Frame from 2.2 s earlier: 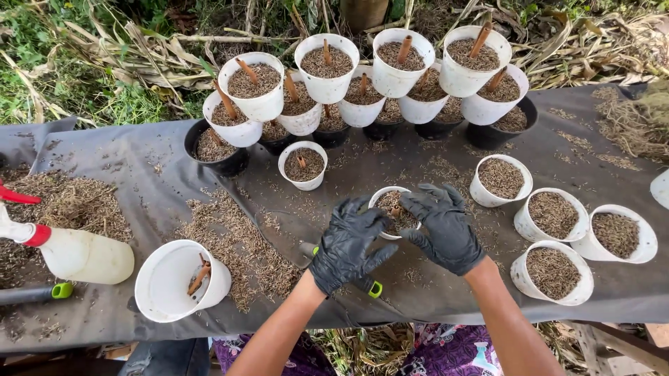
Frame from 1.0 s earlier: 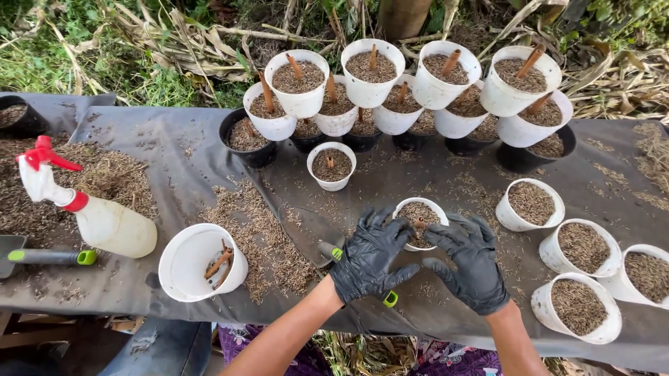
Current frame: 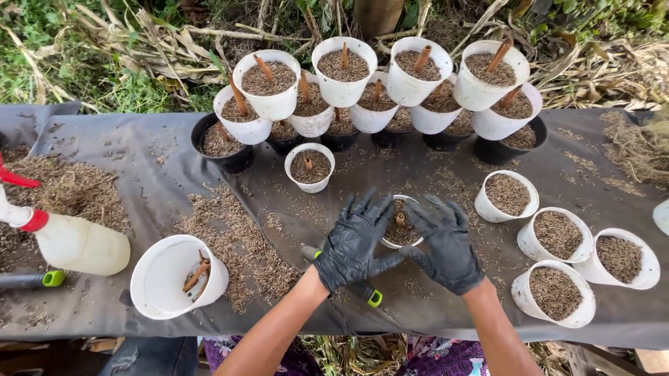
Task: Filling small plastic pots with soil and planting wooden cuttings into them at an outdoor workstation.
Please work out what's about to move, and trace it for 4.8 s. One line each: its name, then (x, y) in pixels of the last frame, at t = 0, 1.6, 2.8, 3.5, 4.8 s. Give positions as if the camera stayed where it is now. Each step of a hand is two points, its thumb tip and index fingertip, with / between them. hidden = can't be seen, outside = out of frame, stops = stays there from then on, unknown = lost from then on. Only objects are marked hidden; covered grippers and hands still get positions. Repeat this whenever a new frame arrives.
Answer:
left hand: (406, 259)/(394, 213) (405, 250)/(397, 211) (336, 221)/(349, 219) (406, 263)/(401, 216) (403, 256)/(397, 215)
right hand: (397, 251)/(404, 211) (405, 249)/(407, 216) (406, 256)/(410, 219) (403, 256)/(407, 231) (401, 254)/(405, 215)

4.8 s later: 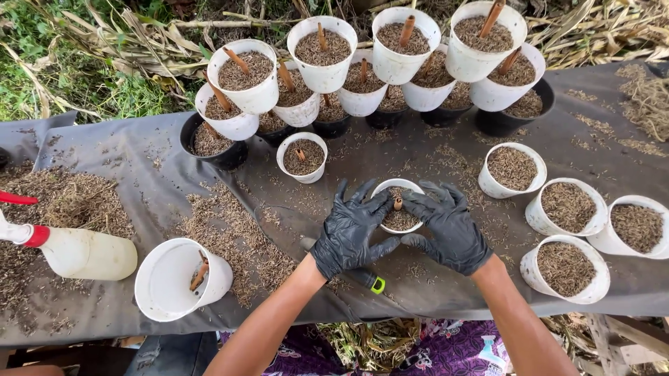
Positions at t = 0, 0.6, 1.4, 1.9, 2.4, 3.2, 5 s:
left hand: (400, 245)/(392, 203) (402, 258)/(394, 228) (403, 249)/(389, 207) (405, 245)/(397, 197) (398, 248)/(388, 215) (395, 251)/(387, 220) (401, 256)/(398, 220)
right hand: (399, 243)/(401, 203) (401, 248)/(405, 222) (400, 241)/(403, 204) (398, 238)/(400, 200) (397, 251)/(402, 219) (401, 249)/(411, 226) (404, 240)/(404, 201)

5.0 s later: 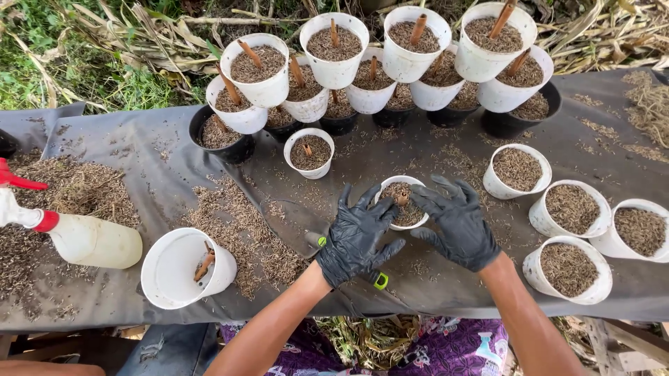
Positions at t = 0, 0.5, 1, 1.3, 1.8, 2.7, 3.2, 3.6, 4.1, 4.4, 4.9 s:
garden trowel with black and green handle: (323, 242) (323, 242) (323, 242) (323, 242) (323, 242) (340, 238) (339, 251) (368, 308) (330, 311) (307, 289) (328, 275)
left hand: (406, 252)/(403, 216) (404, 235)/(400, 199) (401, 251)/(392, 220) (402, 260)/(395, 232) (408, 239)/(405, 219) (294, 293)/(261, 270) (256, 299)/(243, 270) (236, 262)/(240, 232) (261, 245)/(262, 219) (254, 252)/(271, 237) (252, 297)/(251, 261)
right hand: (409, 236)/(410, 197) (405, 235)/(404, 194) (408, 242)/(411, 205) (407, 247)/(411, 215) (401, 244)/(406, 217) (361, 263)/(364, 247) (373, 267)/(359, 248) (435, 327)/(399, 305) (362, 331)/(370, 316) (341, 305)/(330, 276) (376, 289)/(341, 270)

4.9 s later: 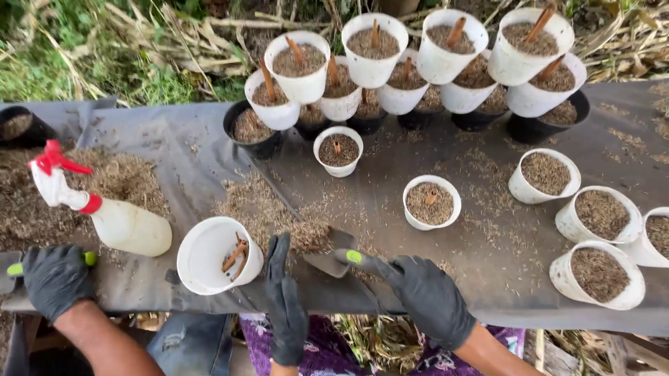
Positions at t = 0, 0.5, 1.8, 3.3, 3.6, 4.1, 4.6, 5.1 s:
garden trowel with black and green handle: (354, 257) (403, 198) (410, 147) (423, 221) (404, 247) (386, 250) (379, 255) (392, 258)
left hand: (285, 272)/(284, 238) (297, 284)/(293, 255) (309, 287)/(301, 261) (347, 154)/(318, 125) (351, 151)/(335, 135) (347, 155)/(327, 134) (356, 180)/(351, 168) (443, 227)/(437, 175)
right hand: (399, 274)/(368, 253) (440, 220)/(461, 226) (445, 155)/(460, 151) (459, 255)/(469, 228) (440, 275)/(436, 247) (423, 276)/(416, 249) (413, 277)/(416, 263) (431, 283)/(430, 254)

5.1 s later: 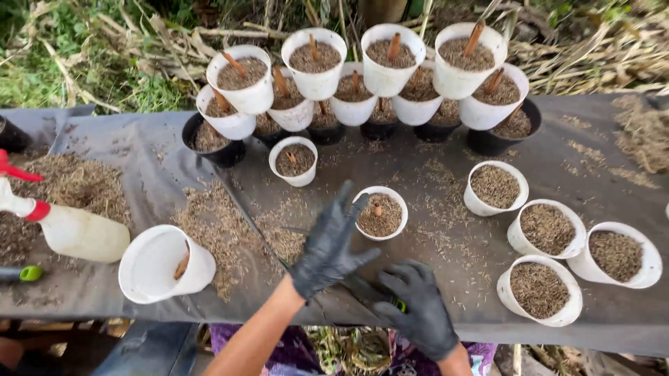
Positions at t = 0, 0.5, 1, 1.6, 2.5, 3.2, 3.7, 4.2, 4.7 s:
small white pot with soil and a cutting: (379, 213) (377, 214) (348, 162) (343, 157) stops
small white pot filled with soil: (495, 189) (495, 189) (495, 189) (495, 189) (411, 197) (362, 230) (360, 232) (356, 234) (362, 231)
left hand: (382, 250)/(369, 198) (316, 269)/(287, 225) (268, 283)/(248, 258) (268, 281)/(249, 260) (263, 286)/(250, 265) (355, 252)/(337, 233) (352, 255)/(344, 232) (344, 248)/(334, 245) (311, 218)/(311, 219)
right hand: (376, 306)/(375, 276) (389, 238)/(388, 225) (359, 183)/(358, 175) (359, 188)/(361, 167) (411, 224)/(414, 220) (367, 261)/(366, 249) (367, 263)/(366, 256) (364, 266)/(362, 257) (367, 261)/(368, 253)

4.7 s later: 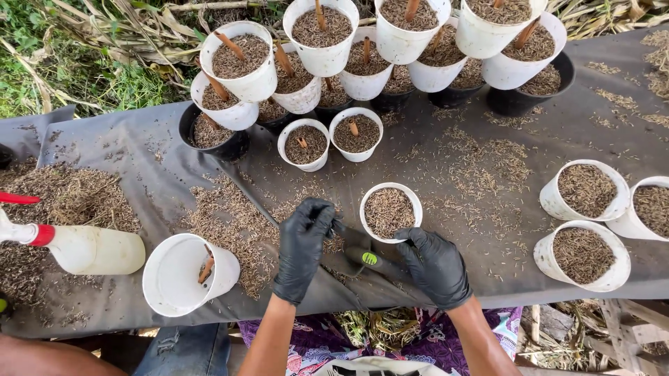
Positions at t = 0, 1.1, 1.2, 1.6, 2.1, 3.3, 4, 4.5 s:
left hand: (337, 208)/(337, 210) (274, 208)/(278, 205) (272, 206)/(275, 203) (279, 201)/(286, 200) (276, 207)/(290, 197) (283, 216)/(289, 207) (274, 221)/(284, 194) (300, 233)/(311, 214)
right hand: (400, 241)/(400, 233) (401, 237)/(400, 233) (401, 236)/(401, 232) (400, 236)/(401, 233) (401, 236)/(401, 232) (402, 236)/(400, 232) (412, 258)/(421, 224) (380, 276)/(377, 244)

